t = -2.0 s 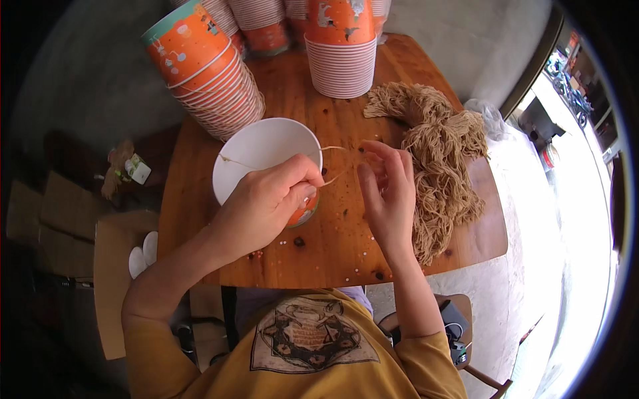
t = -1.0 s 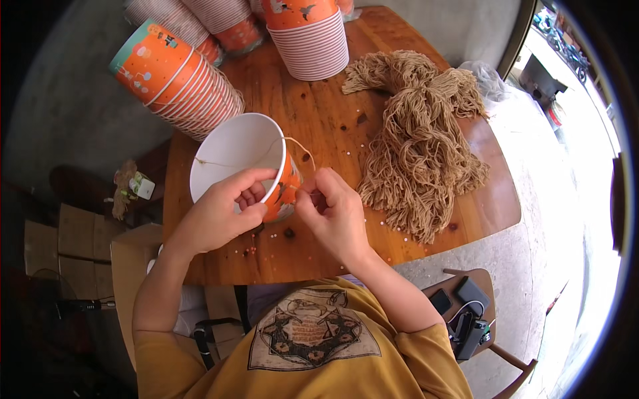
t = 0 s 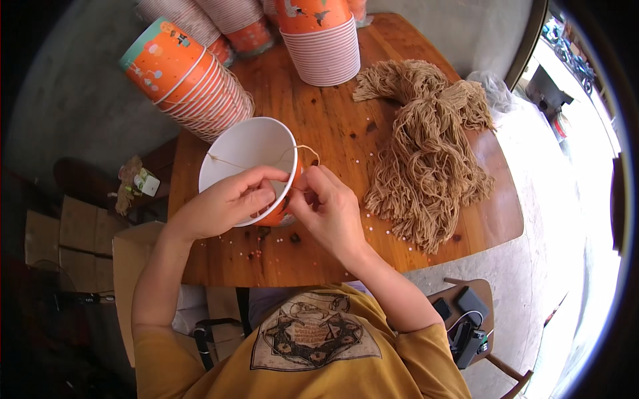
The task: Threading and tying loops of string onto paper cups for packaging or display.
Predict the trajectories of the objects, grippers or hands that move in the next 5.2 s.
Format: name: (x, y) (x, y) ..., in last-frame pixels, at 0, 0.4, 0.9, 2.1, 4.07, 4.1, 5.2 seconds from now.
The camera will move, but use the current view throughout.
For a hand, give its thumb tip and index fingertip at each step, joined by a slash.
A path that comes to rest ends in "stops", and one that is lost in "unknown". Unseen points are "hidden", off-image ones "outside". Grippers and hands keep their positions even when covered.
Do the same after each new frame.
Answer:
orange paper cup: (251, 171) (247, 172) (243, 175) (238, 212) (241, 182) stops
piece of tan string: (308, 150) (298, 153) (292, 162) (255, 197) (291, 192) (291, 191) (297, 180)
left hand: (274, 203)/(290, 179) (271, 181)/(269, 181) (283, 190)/(287, 181) (251, 198)/(264, 190) (283, 191)/(288, 189) (283, 192)/(288, 190) (289, 184)/(292, 186)
right hand: (296, 195)/(304, 192) (303, 198)/(314, 194) (294, 201)/(304, 199) (247, 183)/(254, 177) (292, 203)/(297, 199) (292, 202)/(298, 198) (296, 206)/(303, 202)

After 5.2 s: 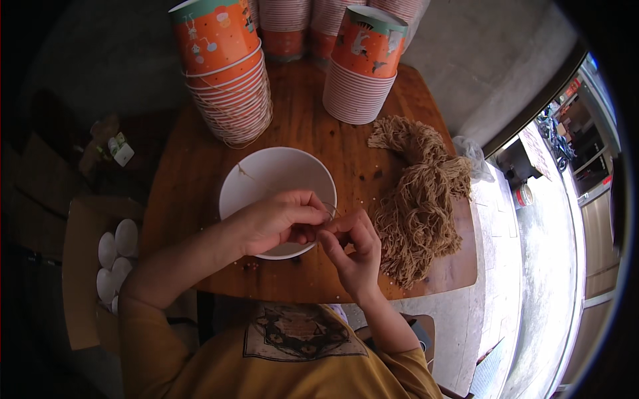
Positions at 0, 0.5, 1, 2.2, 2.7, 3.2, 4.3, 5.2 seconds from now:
orange paper cup: (278, 199) (274, 196) (272, 194) (274, 193) (274, 193) (275, 194) (276, 194) (312, 204)
piece of tan string: (329, 211) (326, 215) (315, 215) (319, 217) (323, 216) (324, 213) (319, 219) (287, 224)
left hand: (323, 214)/(323, 216) (314, 215)/(315, 210) (310, 224)/(314, 205) (311, 222)/(315, 202) (317, 222)/(322, 196) (318, 225)/(323, 199) (313, 224)/(320, 205) (264, 245)/(269, 240)
right hand: (321, 233)/(329, 232) (329, 239)/(323, 225) (319, 227)/(327, 220) (321, 224)/(328, 223) (328, 223)/(335, 217) (330, 224)/(333, 219) (323, 230)/(330, 224) (306, 216)/(304, 209)

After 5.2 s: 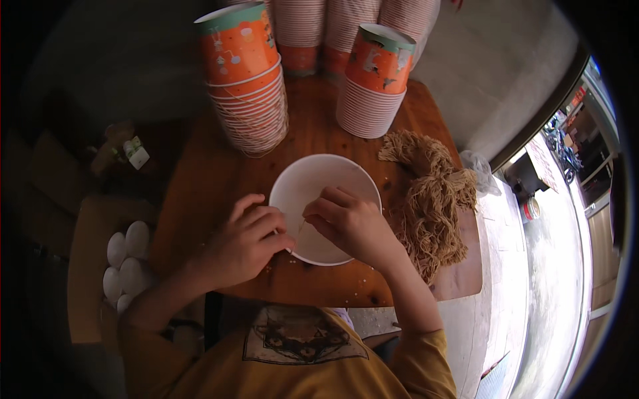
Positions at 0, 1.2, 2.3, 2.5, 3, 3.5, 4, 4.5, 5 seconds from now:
orange paper cup: (324, 209) (286, 198) (237, 44) stops
orange paper cup: (379, 60) (379, 60) (371, 55) (376, 60) (384, 30) (378, 91) (322, 166) stops
piece of tan string: (301, 228) (310, 183) hidden hidden hidden hidden hidden hidden hidden
piece of tan string: hidden hidden hidden hidden hidden hidden hidden (407, 214) (354, 235)
left hand: (278, 248)/(283, 242) (257, 222)/(254, 215) (226, 163)/(231, 148) (301, 146)/(305, 131) (364, 87)/(359, 78) (354, 115)/(352, 106) (347, 217)/(339, 195) (339, 262)/(345, 251) (328, 246)/(334, 252)
right hand: (318, 221)/(316, 214) (318, 223)/(318, 205) (359, 49)/(370, 33) (379, 47)/(384, 37) (400, 19)/(406, 12) (440, 111)/(442, 105) (409, 200)/(409, 193) (363, 245)/(368, 235) (372, 234)/(374, 229)

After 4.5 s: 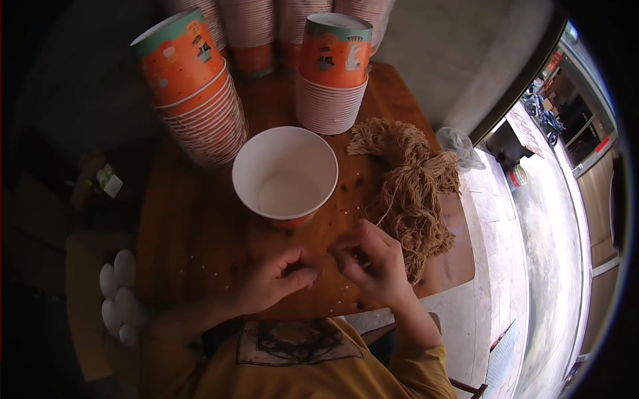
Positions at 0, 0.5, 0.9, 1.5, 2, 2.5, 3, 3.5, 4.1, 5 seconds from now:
orange paper cup: (286, 176) (286, 176) (286, 176) (284, 177) (274, 181) (272, 183) (270, 180) (262, 181) (270, 176) (277, 178)
piece of tan string: (379, 219) (327, 246) (303, 248) (322, 231) (300, 209) (291, 208) (300, 209) (309, 206) (307, 199) (337, 203)
left hand: (313, 277)/(320, 264) (300, 261)/(308, 265) (289, 254)/(275, 251) (283, 224)/(284, 209) (279, 210)/(283, 198) (280, 211)/(293, 189) (289, 207)/(296, 205) (289, 201)/(290, 195) (299, 192)/(302, 191) (311, 206)/(310, 213)
right hand: (334, 258)/(338, 248) (346, 243)/(347, 237) (309, 256)/(305, 234) (323, 236)/(324, 238) (309, 210)/(313, 211) (298, 206)/(307, 209) (301, 210)/(313, 213) (314, 212)/(323, 200) (319, 217)/(316, 197) (319, 215)/(327, 207)

